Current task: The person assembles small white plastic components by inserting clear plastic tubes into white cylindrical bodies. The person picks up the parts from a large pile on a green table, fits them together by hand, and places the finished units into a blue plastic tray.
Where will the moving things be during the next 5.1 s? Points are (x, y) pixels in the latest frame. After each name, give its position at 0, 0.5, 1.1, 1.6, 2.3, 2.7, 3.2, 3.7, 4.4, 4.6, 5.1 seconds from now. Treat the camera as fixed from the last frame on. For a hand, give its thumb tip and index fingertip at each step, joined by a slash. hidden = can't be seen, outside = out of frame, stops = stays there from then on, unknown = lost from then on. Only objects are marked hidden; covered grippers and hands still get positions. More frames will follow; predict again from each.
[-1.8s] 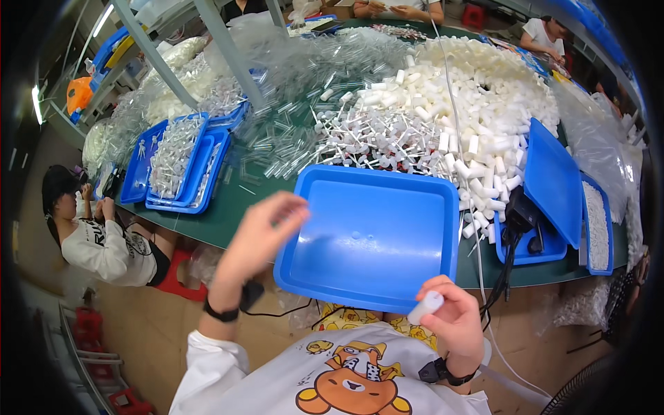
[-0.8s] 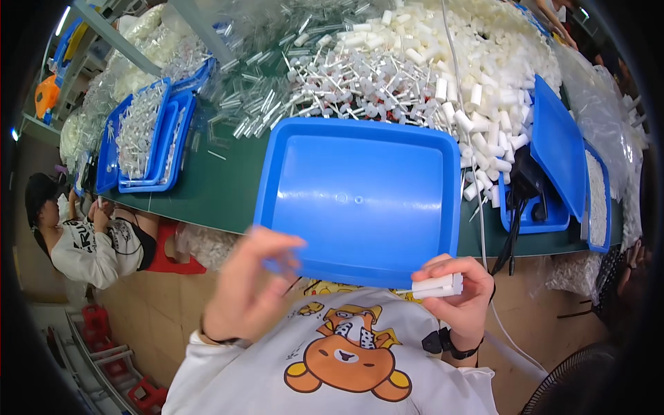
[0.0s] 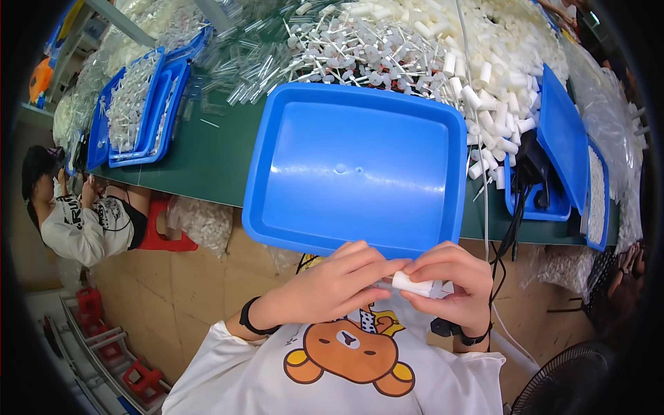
white cylindrical body with pin insert: (418, 285) (419, 275) (408, 265) (406, 274) (417, 258) (401, 262) (402, 259) (383, 322) (401, 242) (403, 219) (410, 229)
empty blue plastic tray: (357, 171) (357, 171) (357, 171) (357, 171) (357, 171) (357, 171) (357, 171) (358, 183) (552, 127) (591, 150) (570, 146)
left hand: (384, 295)/(407, 258) (390, 285)/(411, 242) (395, 279)/(398, 251) (406, 290)/(407, 270) (411, 260)/(419, 258) (407, 246)/(402, 276) (395, 252)/(410, 260) (378, 332)/(386, 326) (398, 255)/(406, 249) (401, 215)/(415, 215) (402, 210)/(435, 219)
right hand: (407, 293)/(415, 275) (410, 282)/(413, 265) (409, 277)/(420, 260) (410, 300)/(413, 273) (441, 248)/(389, 222) (417, 246)/(363, 245) (442, 251)/(424, 223) (446, 256)/(450, 240) (570, 267)/(567, 255) (576, 244)/(574, 241) (573, 218)/(567, 213)

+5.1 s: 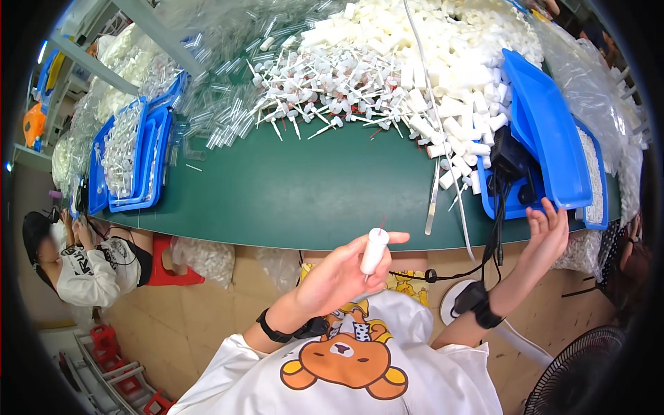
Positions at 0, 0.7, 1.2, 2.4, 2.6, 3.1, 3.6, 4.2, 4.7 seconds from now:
white cylindrical body with pin insert: (373, 251) (386, 271) (386, 273) (382, 266) (368, 269) (357, 260) (360, 266) (358, 264) (358, 257)
left hand: (361, 235)/(401, 238) (379, 248)/(391, 286) (388, 268)/(387, 290) (384, 261)/(379, 280) (373, 270)/(368, 286) (363, 259)/(359, 277) (368, 263)/(368, 279) (364, 262)/(364, 276) (361, 260)/(370, 268)
right hand: (560, 209)/(555, 203) (418, 261)/(383, 241) (395, 263)/(346, 269) (397, 251)/(360, 262) (373, 276)/(358, 280) (344, 267)/(345, 270) (349, 277)/(352, 268) (344, 275)/(345, 270) (346, 266)/(342, 268)

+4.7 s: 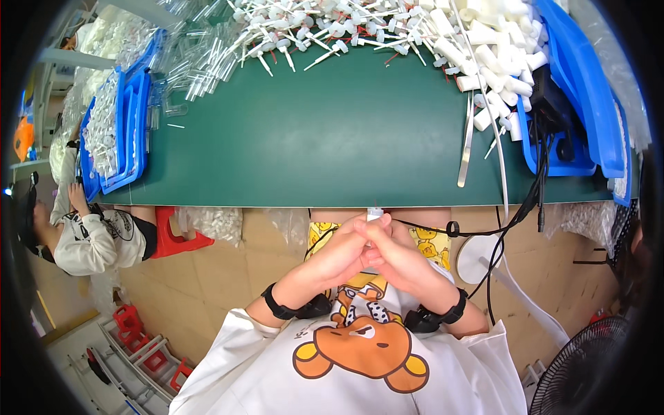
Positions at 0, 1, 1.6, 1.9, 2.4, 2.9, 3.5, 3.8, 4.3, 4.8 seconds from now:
white cylindrical body with pin insert: (375, 216) (309, 236) hidden hidden hidden hidden hidden hidden hidden hidden
left hand: (378, 220)/(389, 228) (318, 243)/(314, 239) (315, 202)/(311, 196) (309, 218)/(299, 204) (263, 244)/(256, 227) (328, 251)/(327, 236) (315, 261)/(321, 259) (316, 261)/(322, 257) (321, 257)/(326, 259) (317, 243)/(316, 247)
right hand: (360, 228)/(356, 229) (384, 246)/(376, 237) (379, 243)/(372, 233) (380, 241)/(372, 232) (379, 239)/(369, 231) (373, 242)/(365, 235) (413, 256)/(407, 249) (441, 256)/(435, 249) (449, 259)/(441, 250) (442, 251)/(437, 243)

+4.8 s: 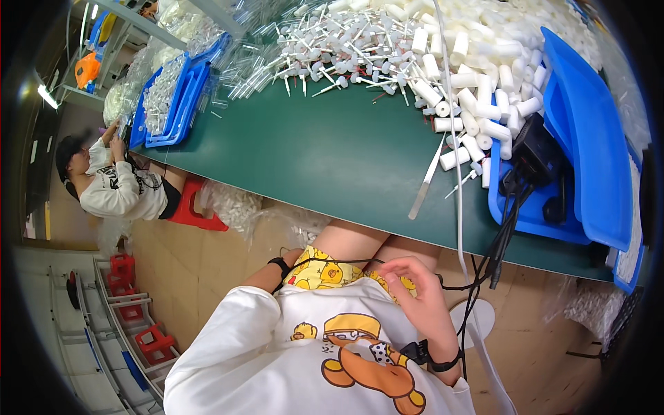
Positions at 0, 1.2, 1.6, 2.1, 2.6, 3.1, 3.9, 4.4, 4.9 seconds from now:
clear plastic bag of white parts: (298, 226) (302, 221) (300, 220) (294, 217) (296, 218) (295, 222) (292, 222) (291, 222) (269, 223)
left hand: (309, 255)/(308, 259) (296, 242)/(304, 231) (272, 206)/(277, 195) (270, 212)/(250, 202) (290, 241)/(288, 255) (277, 257)/(276, 266) (274, 254)/(272, 267) (270, 249)/(272, 260) (248, 228)/(247, 228)
right hand: (387, 277)/(386, 270) (359, 267)/(360, 259) (336, 261)/(337, 253) (328, 269)/(329, 261) unknown

